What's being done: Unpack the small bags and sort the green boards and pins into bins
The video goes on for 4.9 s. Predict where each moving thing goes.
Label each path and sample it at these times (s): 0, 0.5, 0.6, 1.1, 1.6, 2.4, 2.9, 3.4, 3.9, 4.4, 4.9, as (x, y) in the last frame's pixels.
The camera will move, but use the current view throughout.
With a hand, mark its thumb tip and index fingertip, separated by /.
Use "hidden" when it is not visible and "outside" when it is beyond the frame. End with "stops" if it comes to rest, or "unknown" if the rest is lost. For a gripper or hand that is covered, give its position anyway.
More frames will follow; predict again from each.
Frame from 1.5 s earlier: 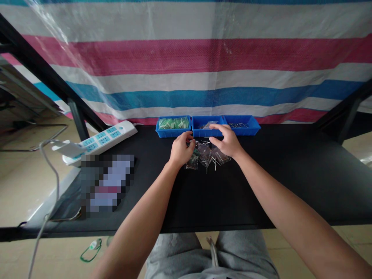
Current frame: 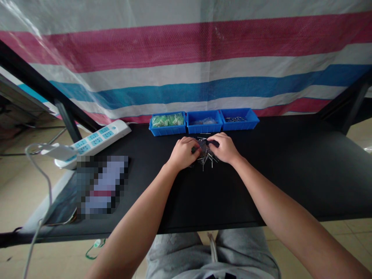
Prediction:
small clear plastic bag: hidden hidden hidden hidden hidden (203, 145) (202, 143) (202, 143) (203, 145) (202, 141) (203, 136)
thin metal pin: hidden hidden (204, 141) (205, 141) (237, 118) hidden hidden hidden hidden hidden hidden
left hand: (199, 150)/(199, 148) (198, 142)/(199, 144) (198, 141)/(200, 144) (198, 139)/(198, 147) (198, 141)/(198, 145) (199, 147)/(198, 141) (200, 148)/(200, 146) (201, 144)/(198, 133) (196, 145)/(202, 148) (201, 143)/(198, 135) (196, 138)/(191, 130)
right hand: (210, 144)/(206, 142) (207, 141)/(206, 146) (206, 142)/(206, 147) (207, 141)/(209, 147) (237, 122)/(238, 125) (210, 141)/(208, 140) (207, 143)/(205, 142) (206, 145)/(206, 141) (205, 146)/(207, 145) (205, 144)/(205, 138) (209, 141)/(207, 140)

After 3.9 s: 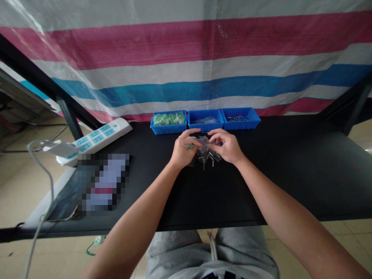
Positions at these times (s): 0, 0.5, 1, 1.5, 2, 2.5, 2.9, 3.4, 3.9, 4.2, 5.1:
small clear plastic bag: (204, 144) (203, 140) (205, 135) (206, 121) hidden hidden hidden hidden hidden hidden hidden
small clear plastic bag: hidden hidden hidden hidden hidden (204, 145) (205, 144) (204, 140) (205, 134) (203, 141) (204, 145)
left hand: (197, 143)/(203, 147) (202, 141)/(199, 134) (197, 137)/(192, 129) (196, 138)/(193, 131) (190, 141)/(195, 138) (200, 150)/(202, 141) (201, 145)/(203, 143) (202, 141)/(200, 131) (201, 139)/(199, 135) (199, 138)/(199, 140) (202, 139)/(197, 133)
right hand: (206, 145)/(208, 144) (206, 143)/(206, 137) (210, 140)/(209, 138) (214, 138)/(211, 127) (214, 143)/(210, 141) (211, 144)/(208, 142) (211, 142)/(208, 140) (209, 139)/(208, 142) (210, 139)/(208, 135) (208, 145)/(207, 136) (208, 148)/(209, 150)

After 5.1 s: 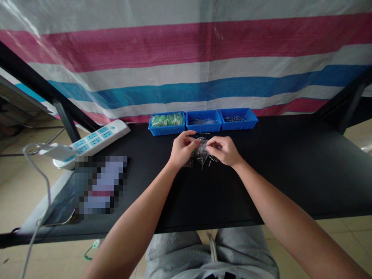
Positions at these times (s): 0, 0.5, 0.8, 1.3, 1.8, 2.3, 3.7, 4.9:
few thin metal pins: hidden hidden hidden hidden hidden hidden (206, 142) (235, 120)
left hand: (200, 140)/(196, 134) (186, 133)/(185, 132) (185, 134)/(184, 132) (189, 138)/(191, 135) (192, 142)/(195, 140) (194, 141)/(198, 140) (202, 145)/(203, 142) (198, 142)/(198, 135)
right hand: (206, 149)/(207, 151) (211, 140)/(207, 129) (214, 138)/(211, 134) (214, 146)/(212, 141) (208, 153)/(204, 153) (203, 146)/(203, 148) (208, 140)/(210, 145) (237, 122)/(237, 126)

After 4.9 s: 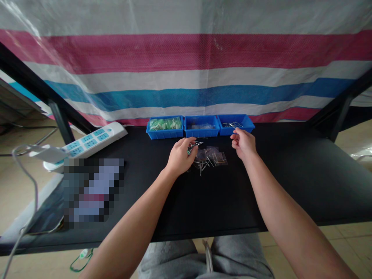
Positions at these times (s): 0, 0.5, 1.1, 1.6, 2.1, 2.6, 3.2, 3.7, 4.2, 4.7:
small clear plastic bag: hidden hidden hidden (217, 157) (211, 148) (203, 146) (201, 149) (201, 148) (206, 122) hidden
bunch of small green boards: (189, 150) (188, 150) (188, 148) (188, 149) (189, 150) (191, 153) (188, 153) (187, 151) (184, 149) (181, 146)
left hand: (196, 147)/(197, 140) (192, 146)/(195, 140) (190, 147)/(195, 144) (191, 148)/(195, 145) (193, 148)/(196, 145) (203, 151)/(201, 145) (197, 146)/(199, 149) (200, 153)/(197, 137) (187, 142)/(186, 136) (186, 144)/(188, 141)
right hand: (235, 127)/(235, 132) (239, 129)/(240, 122) (213, 151)/(211, 149) (217, 164)/(218, 154) (210, 154)/(212, 147) (207, 147)/(207, 148) (203, 153)/(200, 145) (205, 150)/(205, 146) (213, 136)/(212, 126) (213, 146)/(210, 141)

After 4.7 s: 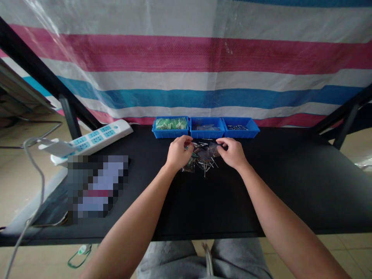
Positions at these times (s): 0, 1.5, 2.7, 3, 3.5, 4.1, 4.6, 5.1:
small clear plastic bag: (214, 148) (207, 148) (215, 150) (215, 125) hidden hidden hidden hidden
small clear plastic bag: hidden hidden hidden hidden (214, 150) (213, 147) (210, 145) (207, 146)
bunch of small green boards: (186, 146) hidden hidden hidden hidden (190, 147) (195, 151) (194, 151)
left hand: (191, 145)/(193, 141) (208, 150)/(205, 146) (199, 143)/(195, 137) (196, 144)/(195, 138) (194, 144)/(194, 141) (194, 147)/(197, 145) (205, 149)/(203, 145) (204, 145)/(202, 147)
right hand: (218, 147)/(214, 143) (212, 145)/(215, 144) (213, 147)/(214, 154) (221, 142)/(219, 129) (219, 143)/(217, 141) (213, 151)/(216, 146) (214, 144)/(218, 144) (209, 149)/(211, 147)

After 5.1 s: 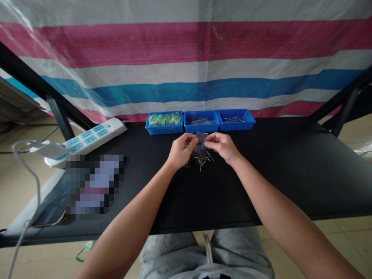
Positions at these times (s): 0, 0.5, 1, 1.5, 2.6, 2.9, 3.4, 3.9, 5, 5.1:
left hand: (198, 140)/(197, 141) (194, 142)/(198, 144) (198, 142)/(198, 138) (192, 140)/(192, 135) (186, 143)/(191, 138) (189, 145)/(195, 140) (195, 144)/(197, 137) (201, 143)/(200, 138) (206, 150)/(201, 134) (203, 144)/(199, 133)
right hand: (203, 143)/(206, 141) (204, 143)/(203, 144) (205, 141)/(207, 137) (211, 137)/(211, 140) (210, 144)/(208, 137) (206, 148)/(207, 140) (208, 141)/(211, 140) (202, 144)/(203, 138) (210, 141)/(208, 143) (213, 138)/(211, 144)

